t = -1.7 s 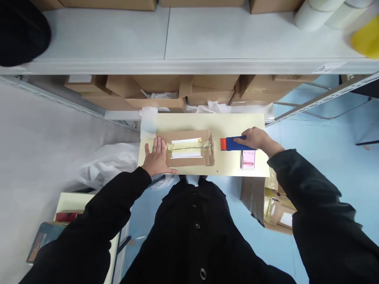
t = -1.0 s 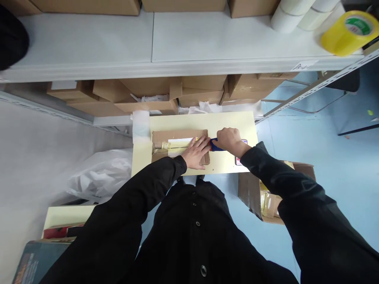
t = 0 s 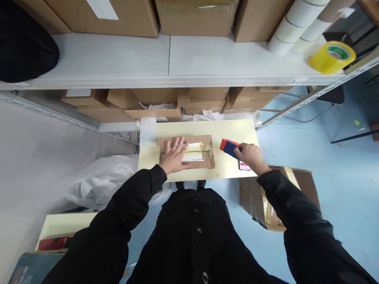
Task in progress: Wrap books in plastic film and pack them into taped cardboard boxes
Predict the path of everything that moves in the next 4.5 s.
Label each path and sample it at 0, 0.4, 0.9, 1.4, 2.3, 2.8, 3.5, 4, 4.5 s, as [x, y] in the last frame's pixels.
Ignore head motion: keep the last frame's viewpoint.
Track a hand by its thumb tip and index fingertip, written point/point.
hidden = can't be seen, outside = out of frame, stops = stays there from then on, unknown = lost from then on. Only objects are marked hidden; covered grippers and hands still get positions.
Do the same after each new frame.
small brown cardboard box: [189, 152] [187, 153] [188, 153] [188, 153] [186, 153] [188, 152] [186, 157] [184, 160] [185, 161]
blue and orange tape dispenser: [230, 148] [231, 146] [227, 148] [224, 153] [220, 160] stops
left hand: [192, 166]/[188, 143] [166, 162]/[160, 148] [165, 170]/[162, 158] [167, 173]/[165, 160] [164, 151]/[167, 143] [168, 180]/[166, 163] [164, 165]/[162, 147] [157, 171]/[153, 161] [168, 181]/[163, 160]
right hand: [237, 149]/[241, 152] [238, 153]/[239, 152] [228, 157]/[228, 155] [221, 163]/[223, 157] unknown

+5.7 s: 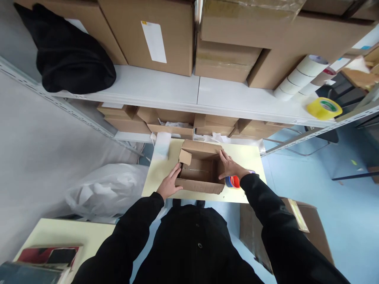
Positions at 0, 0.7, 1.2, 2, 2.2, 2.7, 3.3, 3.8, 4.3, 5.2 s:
small brown cardboard box: [200, 167] [204, 168] [202, 165] [201, 164] [201, 164] [202, 164] [199, 166] [196, 167] [201, 175] [202, 170]
left hand: [182, 187]/[182, 169] [185, 172]/[183, 161] [172, 158]/[159, 148] [162, 156]/[162, 162] [172, 158]/[170, 157] [189, 178]/[189, 169] [184, 173]/[179, 175] [176, 172]/[177, 168] [178, 197]/[174, 166] [185, 179]/[177, 154]
right hand: [219, 179]/[218, 150] [220, 169]/[219, 150] [220, 170]/[220, 150] [221, 170]/[220, 151] [221, 170]/[220, 151] [221, 170]/[220, 151] [221, 170]/[217, 151] [219, 170]/[215, 152] [220, 192]/[221, 164] [219, 190]/[227, 162]

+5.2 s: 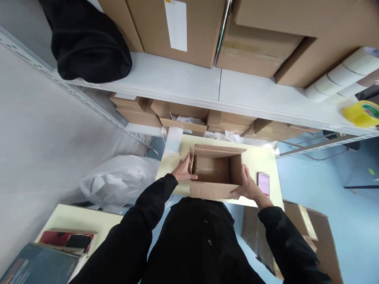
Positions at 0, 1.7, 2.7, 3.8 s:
book wrapped in white film: [174, 140] hidden [153, 146] [214, 169]

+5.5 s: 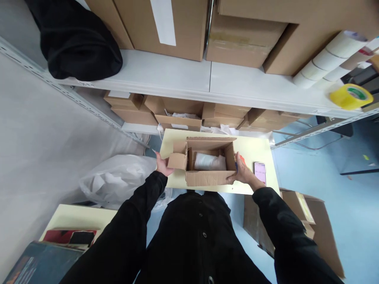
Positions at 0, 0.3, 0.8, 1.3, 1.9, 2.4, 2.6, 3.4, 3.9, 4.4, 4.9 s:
small brown cardboard box: [209, 162] [208, 161] [207, 162] [208, 159] [207, 154] [207, 155] [207, 154] [207, 155] [213, 153] stops
blue and orange tape dispenser: [240, 162] [240, 162] [240, 162] [240, 162] [240, 162] [240, 162] [240, 162] [240, 162] [240, 162] [258, 159] [252, 162]
left hand: [158, 149]/[178, 152] [150, 148]/[175, 145] [184, 187]/[186, 154] [184, 177]/[188, 155] [187, 170]/[187, 153] [185, 161]/[189, 153] [185, 161]/[185, 147] [186, 161]/[183, 148] [194, 157]/[190, 143] [208, 168]/[206, 149] [208, 167]/[205, 150]
right hand: [227, 180]/[239, 151] [224, 179]/[236, 151] [225, 178]/[234, 151] [249, 159]/[246, 155] [234, 161]/[226, 155] [228, 155]/[240, 135] [226, 151]/[232, 133] [227, 159]/[224, 151] [232, 158]/[230, 150] [247, 161]/[245, 161] [235, 174]/[238, 174]

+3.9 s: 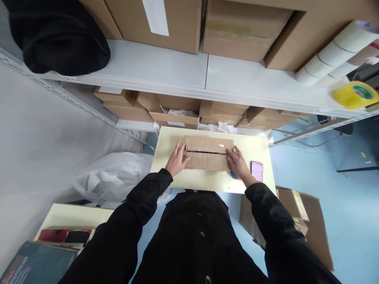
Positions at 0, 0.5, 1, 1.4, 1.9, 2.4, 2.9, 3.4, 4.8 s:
blue and orange tape dispenser: [235, 174] [247, 165] [242, 165] [260, 154] [204, 147] [204, 148] [207, 148] [209, 149] [212, 150]
left hand: [190, 158]/[186, 143] [204, 168]/[203, 149] [205, 168]/[202, 150] [199, 169]/[202, 151] [197, 170]/[198, 153] [196, 142]/[197, 146] [199, 143]/[198, 146] unknown
right hand: [230, 159]/[228, 150] [245, 162]/[243, 161] [232, 174]/[235, 173] [257, 161]/[254, 163] [217, 139]/[224, 148] [218, 141]/[225, 149] [220, 141]/[227, 148] stops

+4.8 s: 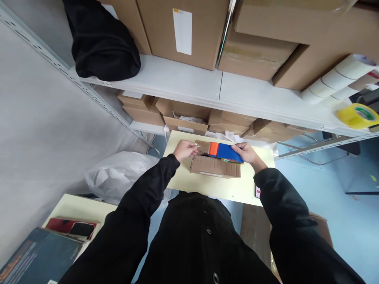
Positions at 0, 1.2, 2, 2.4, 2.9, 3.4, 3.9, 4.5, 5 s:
blue and orange tape dispenser: [226, 151] [231, 154] [230, 155] [231, 156] [232, 156] [248, 158] [265, 166] [252, 163] [246, 163]
left hand: [200, 148]/[198, 150] [188, 154]/[188, 156] [191, 155]/[192, 151] [196, 171]/[190, 145] [207, 172]/[205, 143] unknown
right hand: [231, 148]/[238, 155] [234, 150]/[245, 157] [234, 151]/[244, 158] [234, 151]/[245, 158] [235, 152]/[244, 159] [250, 153]/[262, 159] [268, 161]/[276, 168] [251, 158]/[257, 159] [246, 159]/[249, 161]

